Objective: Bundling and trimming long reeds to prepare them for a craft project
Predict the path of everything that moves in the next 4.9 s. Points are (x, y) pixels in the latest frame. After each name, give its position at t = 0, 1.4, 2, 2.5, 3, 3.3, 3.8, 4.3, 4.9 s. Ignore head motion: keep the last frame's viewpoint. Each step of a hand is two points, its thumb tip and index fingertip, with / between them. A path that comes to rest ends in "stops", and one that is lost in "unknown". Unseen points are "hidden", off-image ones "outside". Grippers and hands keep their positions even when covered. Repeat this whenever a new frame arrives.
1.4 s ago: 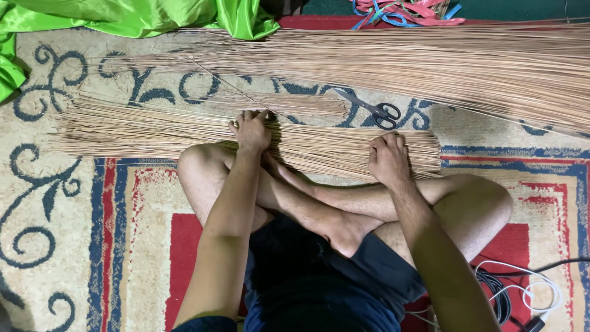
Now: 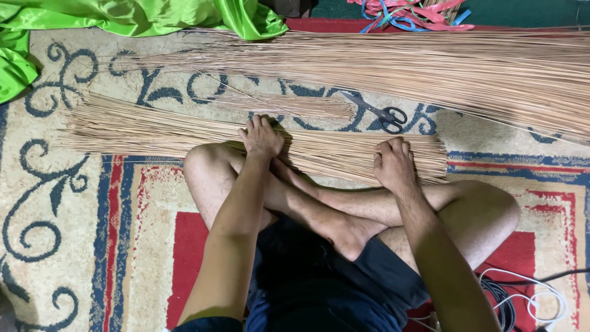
short thin reed offcut: (232, 89) (247, 94) hidden hidden hidden hidden hidden hidden hidden
left hand: (276, 135)/(266, 125) (247, 96)/(252, 95) (291, 134)/(286, 126) (284, 136)/(278, 128) (288, 135)/(281, 128) (298, 123)/(293, 117) (306, 91)/(304, 87) (304, 67)/(307, 66) (314, 88)/(316, 81)
right hand: (377, 158)/(377, 150) (374, 158)/(376, 150) (375, 157)/(380, 143) (372, 160)/(380, 144) (371, 157)/(380, 140) (371, 132)/(376, 121) (367, 91)/(370, 86) (365, 105)/(369, 99) (368, 98)/(374, 80)

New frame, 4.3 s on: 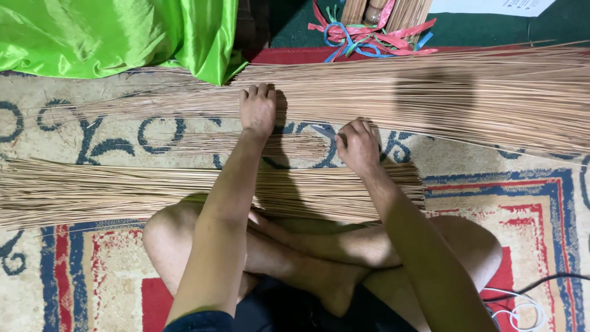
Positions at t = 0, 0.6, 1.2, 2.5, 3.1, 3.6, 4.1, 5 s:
long single reed: hidden (319, 128) (314, 167) (297, 175) (266, 182) (233, 175) stops
left hand: (269, 102)/(271, 99) (281, 131)/(283, 124) (269, 176)/(268, 164) (254, 181)/(252, 179) (302, 187)/(304, 188) (307, 180)/(309, 183) (308, 177)/(310, 179) (305, 175)/(310, 175)
right hand: (337, 139)/(341, 133) (340, 140)/(345, 123) (359, 166)/(360, 164) (378, 183)/(378, 177) (363, 194)/(360, 187) (406, 182)/(398, 179) (419, 177)/(416, 175) (432, 190)/(433, 179)

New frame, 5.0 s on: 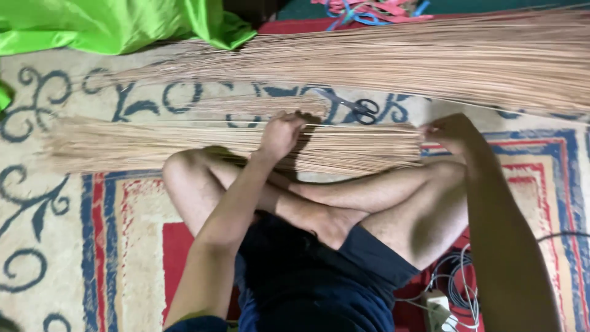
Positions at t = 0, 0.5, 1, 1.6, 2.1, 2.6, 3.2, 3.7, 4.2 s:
long single reed: (240, 122) (246, 119) (243, 117) (230, 122) (244, 120) (264, 125) (290, 131) (321, 136) (330, 134)
trimmed single reed: (244, 124) (245, 123) (245, 120) (224, 131) hidden hidden hidden hidden hidden
left hand: (302, 124)/(307, 125) (294, 117)/(298, 116) (297, 119)/(298, 119) (281, 111)/(282, 115) (300, 125)/(301, 126) (312, 138)/(313, 134) (314, 144)/(317, 140) (311, 148)/(316, 141) (291, 141)/(294, 136)
right hand: (421, 137)/(422, 129) (425, 109)/(432, 104) (426, 115)/(440, 107) (388, 130)/(381, 142) (373, 114)/(371, 109) (353, 140)/(350, 137) (342, 142)/(340, 141) (346, 146)/(343, 143) (378, 143)/(373, 140)

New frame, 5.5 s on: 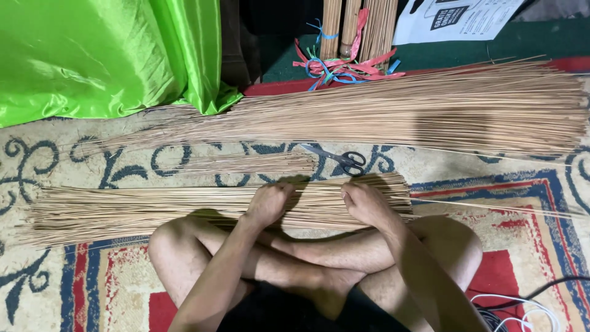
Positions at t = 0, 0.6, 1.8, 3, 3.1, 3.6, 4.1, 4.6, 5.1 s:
black-handled scissors: (339, 159) (339, 159) (339, 159) (338, 158) (339, 159) (326, 162) (309, 169) (302, 170) (298, 170)
left hand: (283, 198)/(289, 196) (289, 201)/(288, 203) (263, 191)/(261, 175) (288, 186)/(291, 178) (288, 185)/(291, 177) (288, 183)/(292, 175) (290, 180)/(296, 173) stops
right hand: (346, 198)/(344, 199) (328, 201)/(326, 203) (319, 190)/(321, 201) (351, 170)/(355, 158) (351, 169)/(356, 162) (338, 179)/(346, 163) (321, 185)/(334, 171) (315, 183)/(329, 168) (314, 183)/(323, 170)

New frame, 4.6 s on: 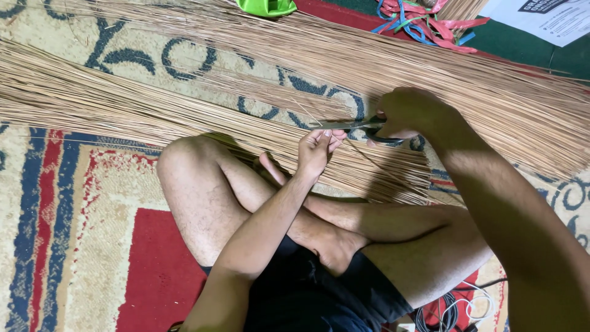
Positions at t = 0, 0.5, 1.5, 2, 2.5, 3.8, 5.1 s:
black-handled scissors: (362, 125) (358, 124) (349, 128) (360, 107) (388, 120) (428, 145) (428, 145)
long single reed: (401, 172) (402, 171) (401, 175) (403, 176) (408, 177) (399, 168) (292, 131)
left hand: (328, 130)/(337, 129) (326, 130)/(336, 130) (328, 134)/(336, 134) (325, 133)/(331, 126) (324, 134)/(330, 128) (334, 162)/(355, 144) (302, 144)/(300, 140)
right hand: (370, 143)/(389, 132) (367, 144)/(380, 132) (359, 139)/(367, 127) (376, 125)/(382, 111) (392, 136)/(396, 130) (359, 163)/(355, 162) (387, 169)/(384, 168)

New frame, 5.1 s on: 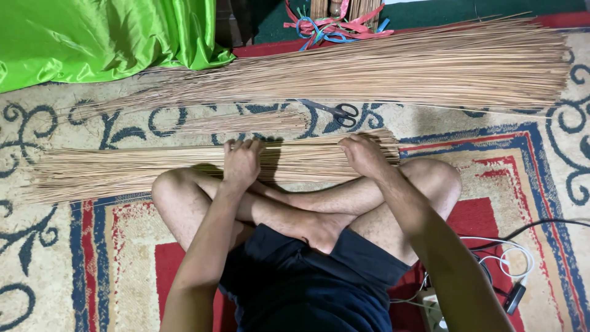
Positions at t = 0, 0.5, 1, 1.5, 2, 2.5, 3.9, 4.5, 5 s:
left hand: (259, 150)/(258, 148) (268, 160)/(271, 155) (271, 159)/(274, 156) (271, 157)/(274, 155) (273, 157)/(276, 152) (278, 159)/(279, 149) (280, 138)/(280, 133) (279, 131)/(279, 129) (282, 129)/(282, 127)
right hand: (343, 148)/(342, 149) (344, 151)/(340, 150) (345, 150)/(344, 148) (344, 151)/(343, 148) (362, 131)/(376, 125) (360, 132)/(391, 123) (321, 113)/(322, 108) (311, 103)/(313, 102) (314, 100)/(316, 100)

